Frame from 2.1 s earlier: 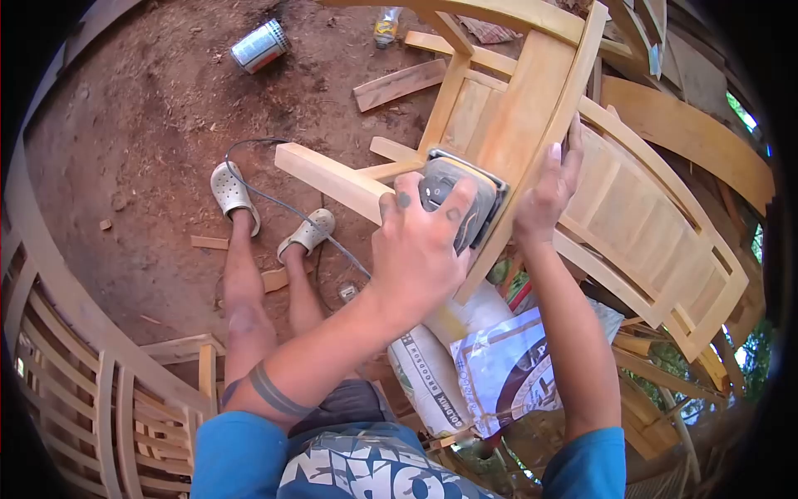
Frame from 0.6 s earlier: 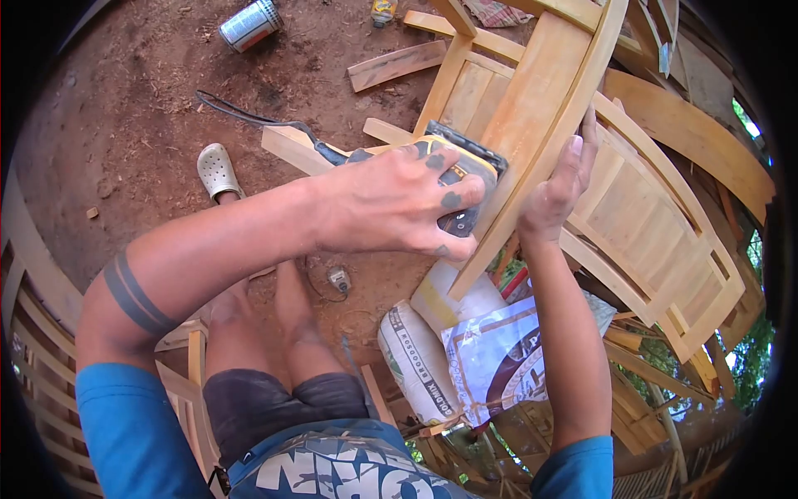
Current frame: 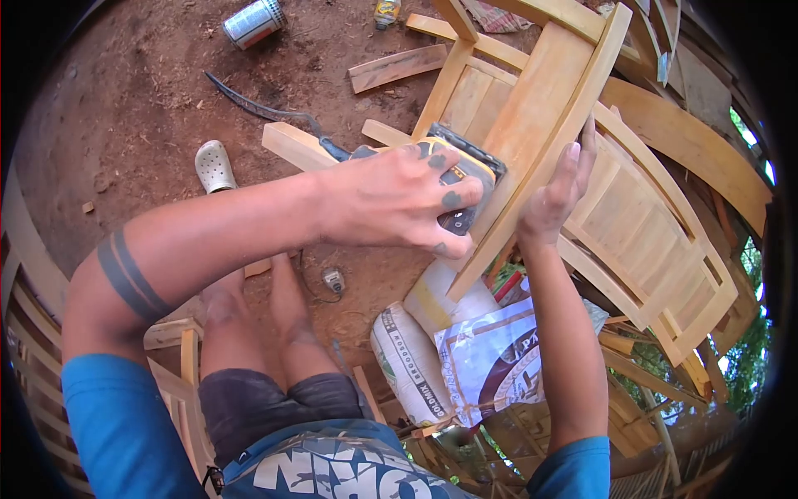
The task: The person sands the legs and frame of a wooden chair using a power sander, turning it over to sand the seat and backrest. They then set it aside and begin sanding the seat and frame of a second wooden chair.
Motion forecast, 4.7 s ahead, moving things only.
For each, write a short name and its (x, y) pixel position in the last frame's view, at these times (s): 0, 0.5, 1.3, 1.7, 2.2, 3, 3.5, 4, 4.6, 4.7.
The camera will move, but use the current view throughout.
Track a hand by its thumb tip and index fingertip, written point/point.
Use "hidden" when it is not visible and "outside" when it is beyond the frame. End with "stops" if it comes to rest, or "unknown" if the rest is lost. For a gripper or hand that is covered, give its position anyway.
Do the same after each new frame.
power sander: (459, 181) (465, 185) (503, 139) (511, 96) (508, 125) (566, 22) (563, 15) (554, 19) (568, 27) (560, 37)
wooden chair with panelled backrest: (549, 166) (548, 165) (555, 157) (562, 149) (561, 146) (567, 140) (567, 141) (567, 143) stops
left hand: (427, 223)/(460, 240) (433, 225)/(467, 243) (488, 181)/(524, 199) (481, 129)/(545, 98) (497, 172)/(532, 98) (568, 52)/outside (566, 48)/outside (553, 35)/outside (569, 56)/outside (562, 67)/(573, 9)

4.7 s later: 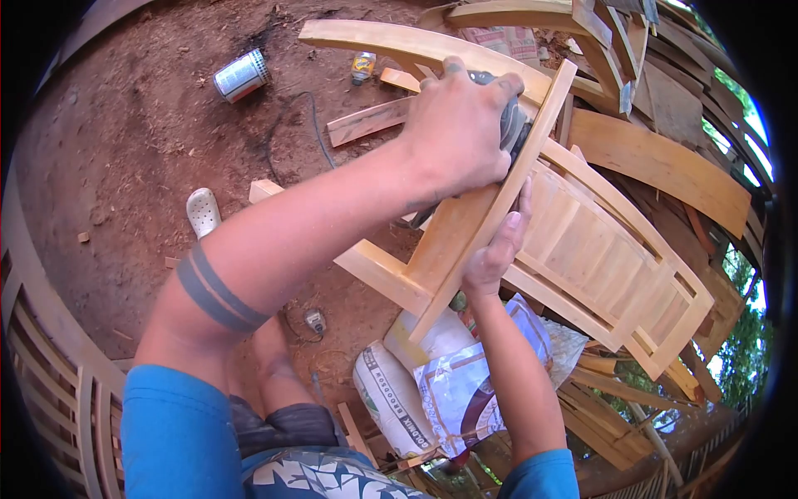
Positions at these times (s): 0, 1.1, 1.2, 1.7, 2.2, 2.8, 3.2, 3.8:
power sander: (494, 119) (455, 193) (476, 149) (451, 203) (447, 197) (446, 187) (488, 144) (421, 255)
left hand: (494, 147)/(508, 87) (449, 224)/(465, 168) (465, 172)/(480, 113) (439, 235)/(459, 181) (432, 227)/(453, 174) (433, 214)/(448, 156) (478, 158)/(488, 100) (412, 288)/(428, 240)

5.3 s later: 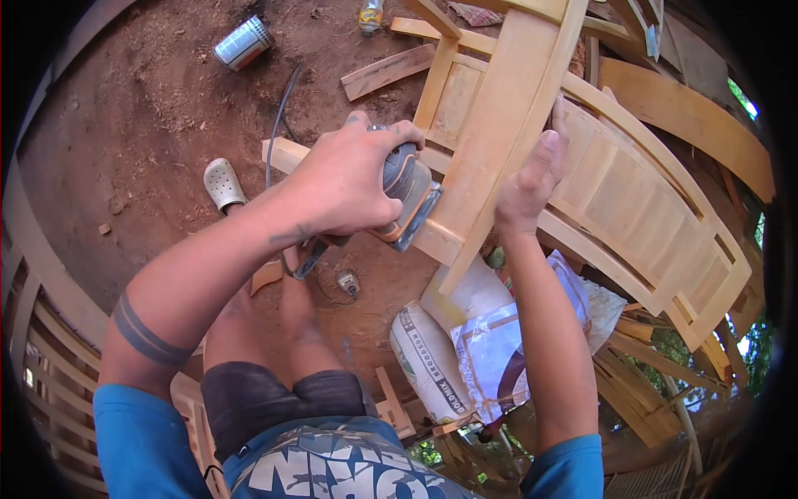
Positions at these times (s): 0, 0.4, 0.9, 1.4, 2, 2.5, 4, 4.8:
power sander: (399, 193) (405, 206) (430, 202) (404, 191) (413, 207) (427, 212) (408, 200) (405, 110)
wooden chair with panelled backrest: (526, 135) (545, 129) (554, 118) (546, 100) (548, 87) stops
left hand: (388, 202)/(407, 144) (420, 200)/(417, 154) (456, 194)/(428, 181) (429, 180)/(406, 157) (446, 185)/(431, 167) (457, 190)/(446, 175) (445, 185)/(433, 171) (383, 130)/(381, 66)
right hand: (557, 131)/(552, 96) (549, 130)/(555, 98) (546, 128)/(556, 95) (543, 124)/(556, 101) (528, 25)/(574, 30) (526, 29)/(574, 30) (529, 22)/(575, 30) (545, 9)/(576, 30)

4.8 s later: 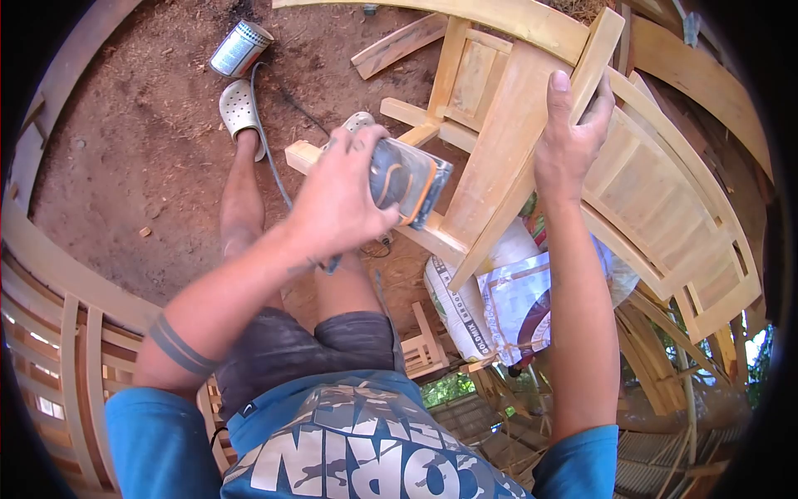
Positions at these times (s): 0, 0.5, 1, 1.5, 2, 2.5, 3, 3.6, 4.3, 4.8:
power sander: (404, 181) (406, 197) (430, 209) (456, 164) (448, 159) (440, 163) (453, 154) (473, 151) (497, 154) (481, 170)
wooden chair with panelled backrest: (545, 156) (541, 159) (544, 162) (555, 154) (551, 151) (548, 155) (545, 159) (552, 139) (597, 129) (617, 140)
left hand: (387, 202)/(378, 133) (402, 236)/(389, 183) (440, 262)/(430, 210) (463, 219)/(464, 152) (455, 211)/(470, 159) (444, 215)/(482, 196) (464, 224)/(492, 218) (467, 225)/(500, 216) (458, 210)/(510, 199) (441, 240)/(482, 233)
right hand: (554, 68)/(596, 66) (596, 83)/(584, 67) (602, 94)/(588, 73) (605, 101)/(589, 76) (595, 101)/(597, 77) (587, 102)/(596, 79) (593, 107)/(599, 85) (605, 97)/(594, 66) (595, 99)/(598, 68) (590, 101)/(603, 74)

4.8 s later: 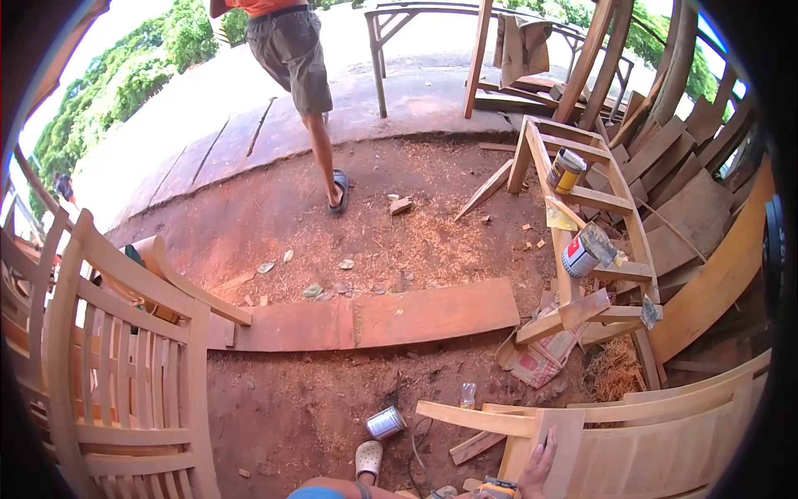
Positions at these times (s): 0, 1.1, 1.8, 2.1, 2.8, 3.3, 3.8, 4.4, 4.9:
power sander: (496, 490) (494, 483) (492, 487) (504, 481) (518, 489) (506, 476) (495, 498) outside (498, 490)
wooden chair with panelled backrest: (561, 455) (562, 436) (563, 435) (574, 462) (585, 482) (579, 470) (560, 476) (559, 471) (561, 464)
left hand: outside outside outside outside/(504, 492) (501, 497)/(516, 489) (483, 489)/(508, 482) outside outside outside

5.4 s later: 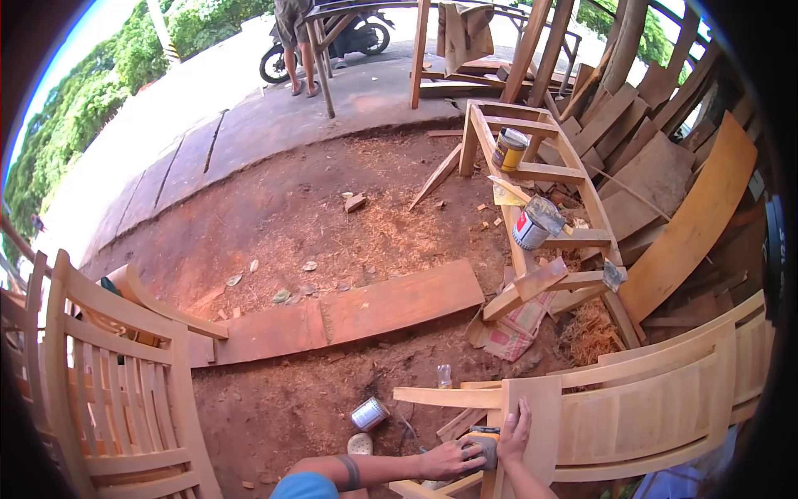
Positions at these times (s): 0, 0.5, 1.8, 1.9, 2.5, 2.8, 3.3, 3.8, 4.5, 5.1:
power sander: (479, 450) (477, 481) (466, 425) (466, 423) (465, 440) (463, 432) (465, 425) (466, 427) (463, 432) (469, 425)
wooden chair with panelled backrest: (536, 427) (533, 431) (505, 441) stops
left hand: (468, 471)/(485, 459) outside/(480, 495) (468, 449)/(478, 441) (468, 447)/(478, 439) (460, 463)/(472, 458) (459, 450)/(471, 446) (463, 443)/(474, 438) (462, 447)/(476, 439) (461, 447)/(454, 419) (471, 438)/(459, 411)

